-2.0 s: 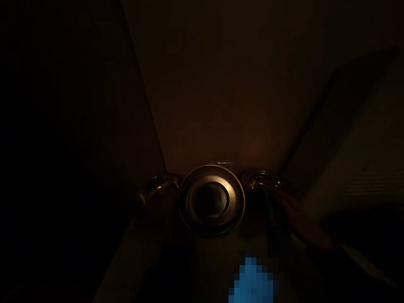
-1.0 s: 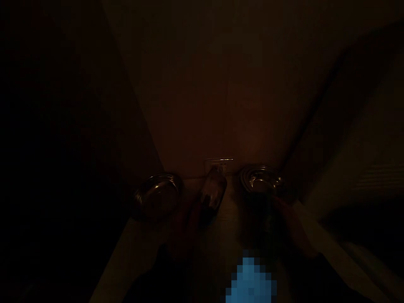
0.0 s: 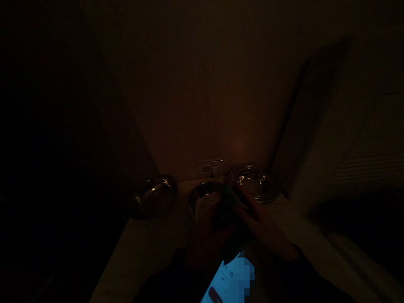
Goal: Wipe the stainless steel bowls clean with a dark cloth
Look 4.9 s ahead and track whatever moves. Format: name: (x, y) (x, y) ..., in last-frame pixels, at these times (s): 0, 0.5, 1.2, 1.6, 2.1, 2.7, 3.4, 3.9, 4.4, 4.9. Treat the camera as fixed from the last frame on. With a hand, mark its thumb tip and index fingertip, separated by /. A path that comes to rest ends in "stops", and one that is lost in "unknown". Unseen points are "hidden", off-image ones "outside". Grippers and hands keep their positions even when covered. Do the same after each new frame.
stainless steel bowl: (208, 202) (208, 202) (208, 202) (208, 202) (208, 202) (208, 202) (208, 207) (207, 211) (211, 209) (208, 211)
dark green cloth: (231, 212) (178, 228) (137, 246) (136, 245) (125, 280) (136, 276) (195, 220) (220, 186) (208, 208) (203, 216)
left hand: (234, 224)/(226, 201) (163, 209)/(166, 198) (93, 228)/(120, 217) (88, 249)/(92, 215) (90, 264)/(103, 257) (127, 252)/(143, 228) (157, 211)/(163, 208) (183, 197)/(191, 196) (187, 202)/(191, 195) (182, 204)/(187, 197)
right hand: (235, 205)/(234, 183) (192, 217)/(189, 202) (169, 224)/(176, 194) (176, 215)/(182, 187) (162, 250)/(159, 252) (139, 254)/(140, 235) (194, 209)/(193, 204) (223, 197)/(210, 185) (202, 212)/(199, 201) (193, 230)/(187, 219)

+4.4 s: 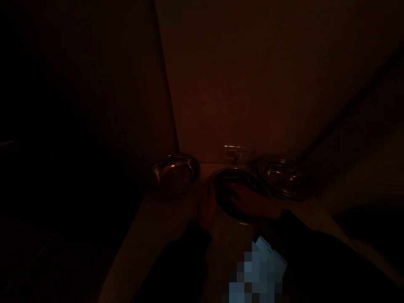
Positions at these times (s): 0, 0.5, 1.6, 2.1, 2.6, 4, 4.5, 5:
stainless steel bowl: (239, 195) (236, 197) (232, 196) (228, 196) (231, 199) hidden (231, 194) (231, 198)
dark green cloth: (235, 194) (233, 201) (228, 198) (225, 206) (225, 212) hidden (227, 210) (223, 213)
left hand: (212, 184)/(215, 177) (207, 184)/(212, 179) (203, 186)/(206, 181) (200, 186)/(203, 179) (201, 186)/(206, 181) unknown
right hand: (228, 197)/(223, 185) (223, 213)/(212, 201) (215, 204)/(208, 193) (216, 215)/(204, 210) (212, 228)/(201, 213) unknown

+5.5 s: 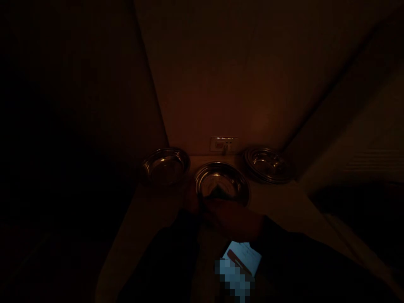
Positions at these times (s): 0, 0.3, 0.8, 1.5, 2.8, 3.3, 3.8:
dark green cloth: (216, 200) (228, 206) (229, 207) (222, 191) hidden (215, 201) (224, 203)
left hand: (195, 176)/(203, 181) (197, 178)/(207, 182) (198, 178)/(207, 181) (196, 178)/(206, 179) (199, 175)/(209, 176) (193, 178)/(202, 178) (195, 177)/(204, 180)
right hand: (205, 216)/(201, 210) (218, 222)/(211, 218) (220, 224)/(213, 219) (211, 201)/(207, 188) unknown

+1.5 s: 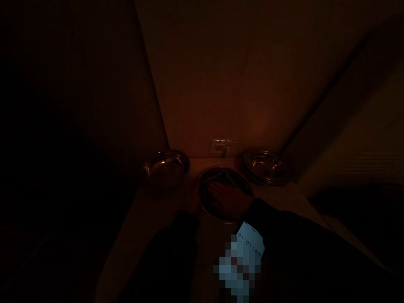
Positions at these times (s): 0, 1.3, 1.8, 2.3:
dark green cloth: (222, 192) hidden (215, 201) (223, 203)

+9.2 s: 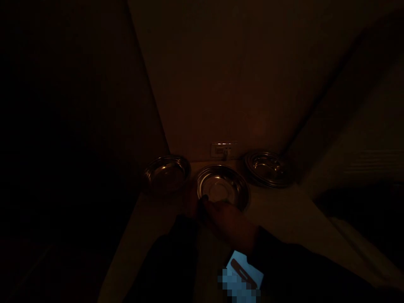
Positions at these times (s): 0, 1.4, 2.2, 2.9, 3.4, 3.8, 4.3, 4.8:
dark green cloth: (208, 209) (234, 219) (219, 187) (218, 205) (217, 206) (217, 207) (223, 191) (230, 197)
right hand: (205, 216)/(200, 204) (237, 233)/(225, 222) (220, 190)/(207, 183) (210, 206)/(199, 202) unknown

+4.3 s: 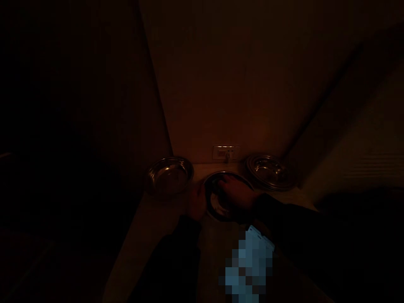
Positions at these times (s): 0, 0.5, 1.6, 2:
dark green cloth: (226, 194) (233, 200) (196, 234) (179, 273)
left hand: (203, 185)/(208, 179) (202, 183)/(205, 179) (184, 225)/(179, 203) (159, 289)/(170, 253)
right hand: (225, 192)/(218, 189) (238, 198)/(225, 195) (207, 219)/(197, 208) outside/(184, 291)

